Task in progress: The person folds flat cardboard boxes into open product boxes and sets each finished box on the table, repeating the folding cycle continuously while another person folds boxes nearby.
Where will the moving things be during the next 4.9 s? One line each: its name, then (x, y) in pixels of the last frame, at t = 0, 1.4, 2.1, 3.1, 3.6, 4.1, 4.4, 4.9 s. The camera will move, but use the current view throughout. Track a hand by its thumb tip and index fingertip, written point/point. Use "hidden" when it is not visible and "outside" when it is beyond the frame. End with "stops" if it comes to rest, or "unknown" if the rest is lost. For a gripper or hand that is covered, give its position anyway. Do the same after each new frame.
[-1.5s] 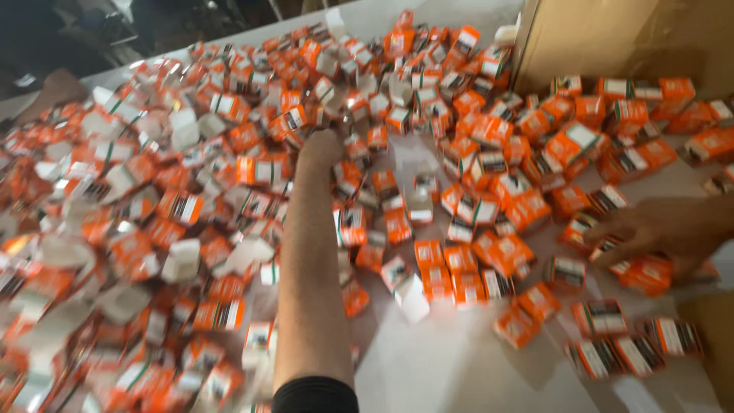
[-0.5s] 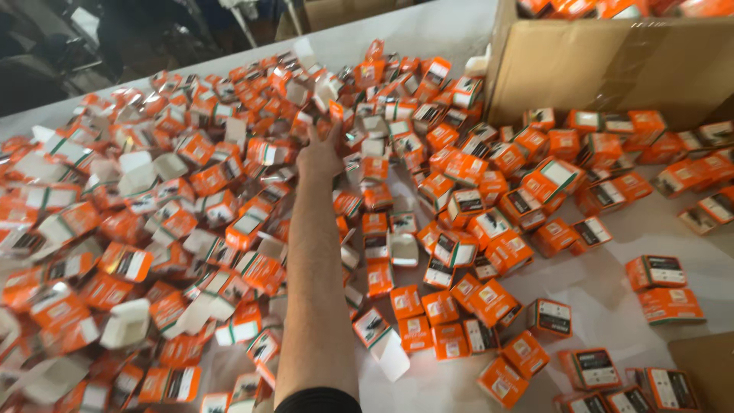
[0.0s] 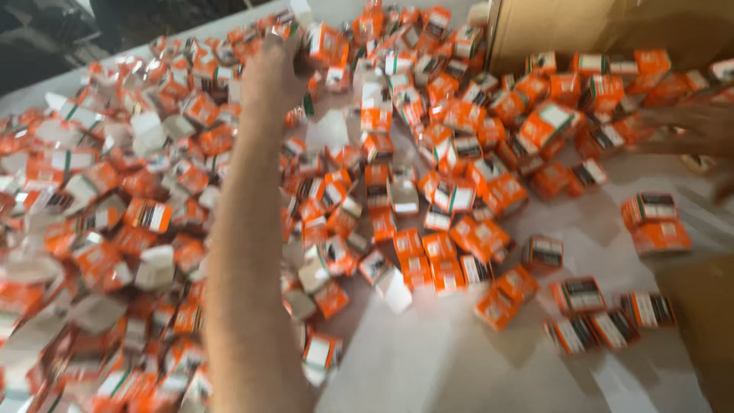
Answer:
small orange product box: hidden (422, 410) outside (467, 412) outside outside outside outside
orange plastic parts packet: (300, 63) hidden hidden outside outside hidden hidden hidden
left hand: (314, 70)/(309, 48) outside outside outside outside outside outside outside
right hand: (565, 407)/(571, 401) (466, 354)/(446, 329) (483, 402)/(485, 386) outside outside outside outside/(473, 406) outside

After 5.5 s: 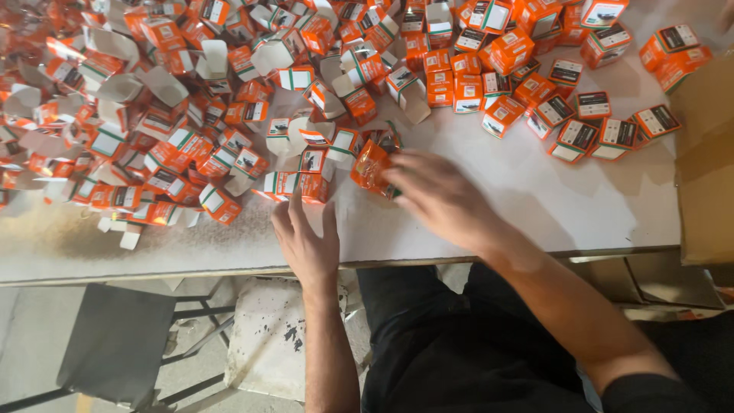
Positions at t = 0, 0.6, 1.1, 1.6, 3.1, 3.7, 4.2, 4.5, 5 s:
small orange product box: (344, 145) (351, 147) (441, 220) (442, 226) (450, 223) (444, 213) (454, 218) (456, 219) (460, 207)
orange plastic parts packet: (374, 169) (457, 226) (464, 231) (459, 236) (475, 218) (449, 190) (460, 224) (457, 223) (454, 207)
left hand: (336, 204)/(303, 187) (356, 157)/(366, 138) (440, 245)/(457, 224) (439, 254)/(454, 230) (457, 255)/(441, 220) (455, 238)/(438, 191) (458, 242)/(454, 207) (460, 244)/(452, 214) (455, 241)/(458, 217)
right hand: (406, 198)/(399, 166) (453, 225)/(447, 208) (451, 228)/(451, 215) (440, 233)/(437, 213) (463, 218)/(469, 199) (470, 230)/(459, 208) (479, 245)/(458, 213) (465, 225)/(458, 213) (460, 236)/(459, 209)

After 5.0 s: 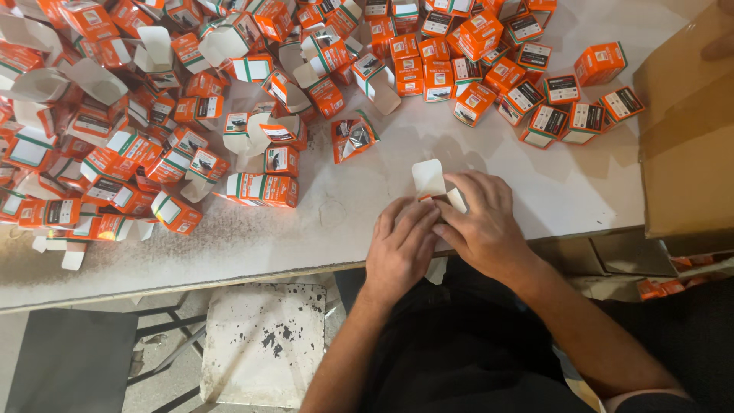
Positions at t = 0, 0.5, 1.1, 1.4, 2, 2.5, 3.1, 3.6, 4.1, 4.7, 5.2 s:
small orange product box: (435, 198) (439, 205) (439, 218) (441, 216) (440, 214) (451, 213) (512, 139) (513, 128) stops
small orange product box: (373, 76) (373, 76) (373, 76) (373, 76) (373, 76) (373, 76) (373, 76) (373, 76) (366, 70) (412, 181) (415, 206)
orange plastic parts packet: (352, 137) (352, 137) (352, 137) (352, 137) (352, 137) (352, 137) (352, 137) (337, 141) (420, 210) hidden hidden
left hand: (432, 235)/(434, 210) (432, 234)/(437, 216) (432, 235)/(418, 215) (435, 236)/(423, 213) (434, 241)/(433, 222) (372, 239)/(367, 222) (358, 237)/(346, 222) (347, 231)/(330, 217) (350, 104)/(367, 83) (409, 197)/(398, 166) (392, 224)/(393, 213)
right hand: (436, 229)/(434, 202) (446, 228)/(441, 204) (448, 231)/(439, 209) (445, 228)/(440, 213) (451, 232)/(442, 218) (458, 230)/(454, 214) (488, 173)/(500, 143) (329, 164)/(331, 142) (423, 225)/(412, 208) (415, 190)/(419, 170) (435, 204)/(437, 195)

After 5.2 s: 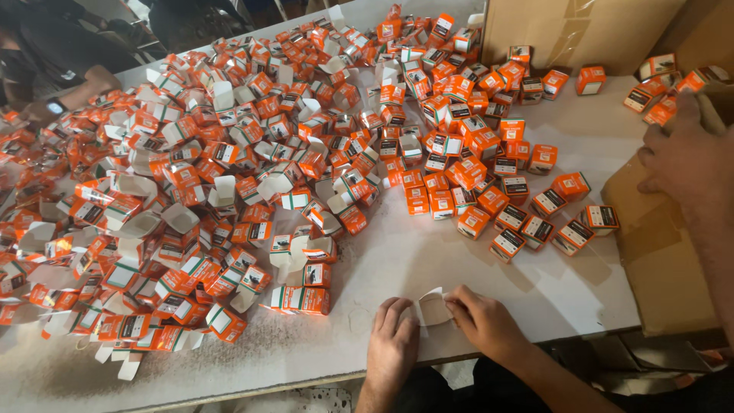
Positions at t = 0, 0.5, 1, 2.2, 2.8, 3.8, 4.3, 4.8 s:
small orange product box: (432, 309) (433, 309) (439, 316) (443, 314) (443, 313) (433, 319) (416, 321) (417, 339)
left hand: (413, 327)/(413, 318) (440, 329)/(429, 294) (443, 324)/(432, 286) (445, 332)/(424, 303) (447, 332)/(436, 307) (434, 324)/(431, 300) (431, 319)/(419, 294) (433, 321)/(413, 304)
right hand: (450, 306)/(451, 298) (448, 323)/(446, 282) (440, 321)/(449, 302) (439, 302)/(446, 285) (446, 297)/(452, 289) (442, 290)/(448, 280) (433, 312)/(428, 292) (441, 315)/(428, 295)

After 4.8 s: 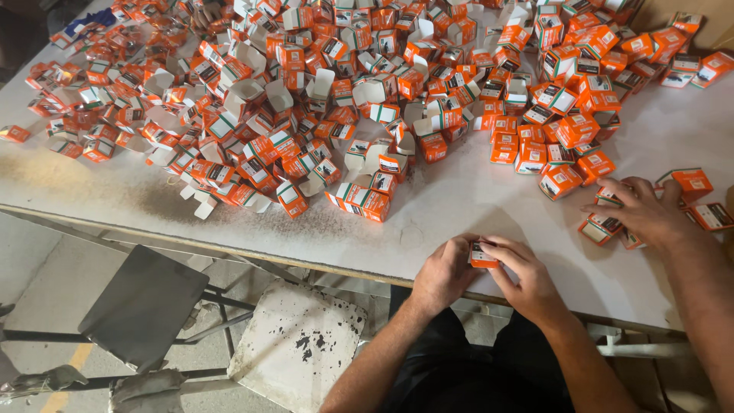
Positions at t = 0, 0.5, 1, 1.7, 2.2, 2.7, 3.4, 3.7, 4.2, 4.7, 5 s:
small orange product box: (483, 255) (483, 254) (483, 251) (572, 189) (566, 173) (566, 173) (566, 173) (566, 173) (566, 173) hidden hidden
orange plastic parts packet: hidden hidden hidden hidden hidden hidden (410, 104) (430, 103) (445, 290) (474, 289) (492, 285)
nested orange boxes with green stripes: (361, 202) (361, 202) (361, 202) (361, 202) (361, 202) (361, 202) (361, 202) (361, 202) (361, 202) (322, 204) (309, 195)
left hand: (483, 269)/(470, 246) (484, 273)/(478, 251) (479, 274)/(477, 249) (408, 244)/(397, 219) (224, 31)/(223, 34) (410, 67)/(392, 59) (425, 122)/(421, 94) (429, 121)/(442, 110) (447, 287)/(453, 263) (339, 208)/(324, 176) (389, 225)/(388, 191)
right hand: (492, 266)/(487, 243) (484, 265)/(486, 253) (483, 279)/(482, 258) (521, 258)/(528, 234) (491, 284)/(493, 271) (491, 283)/(493, 275) (488, 281)/(493, 272) (491, 279)/(494, 268) (438, 295)/(445, 257) (461, 303)/(466, 268) (493, 279)/(492, 269)

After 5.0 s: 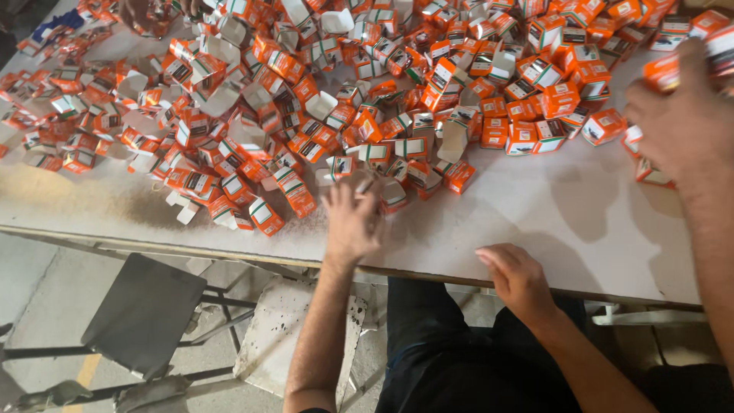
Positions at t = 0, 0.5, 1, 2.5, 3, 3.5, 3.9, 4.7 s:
small orange product box: (390, 194) (389, 183) (473, 238) (478, 230) (479, 228) (481, 231) (482, 235) (479, 242)
orange plastic parts packet: (485, 268) (515, 259) (508, 245) (478, 226) (476, 231) (482, 232) hidden hidden
left hand: (379, 215)/(375, 181) (381, 211)/(393, 197) (456, 262)/(461, 234) (482, 257)/(470, 226) (473, 261)/(473, 241) (475, 255)/(479, 238) (477, 262)/(477, 239) (481, 261)/(478, 242)
right hand: (487, 262)/(485, 252) (494, 247)/(499, 249) (492, 237)/(495, 228) (481, 230)/(494, 211) (476, 231)/(482, 211) (487, 246)/(501, 220) (489, 245)/(491, 233) (489, 255)/(485, 244)

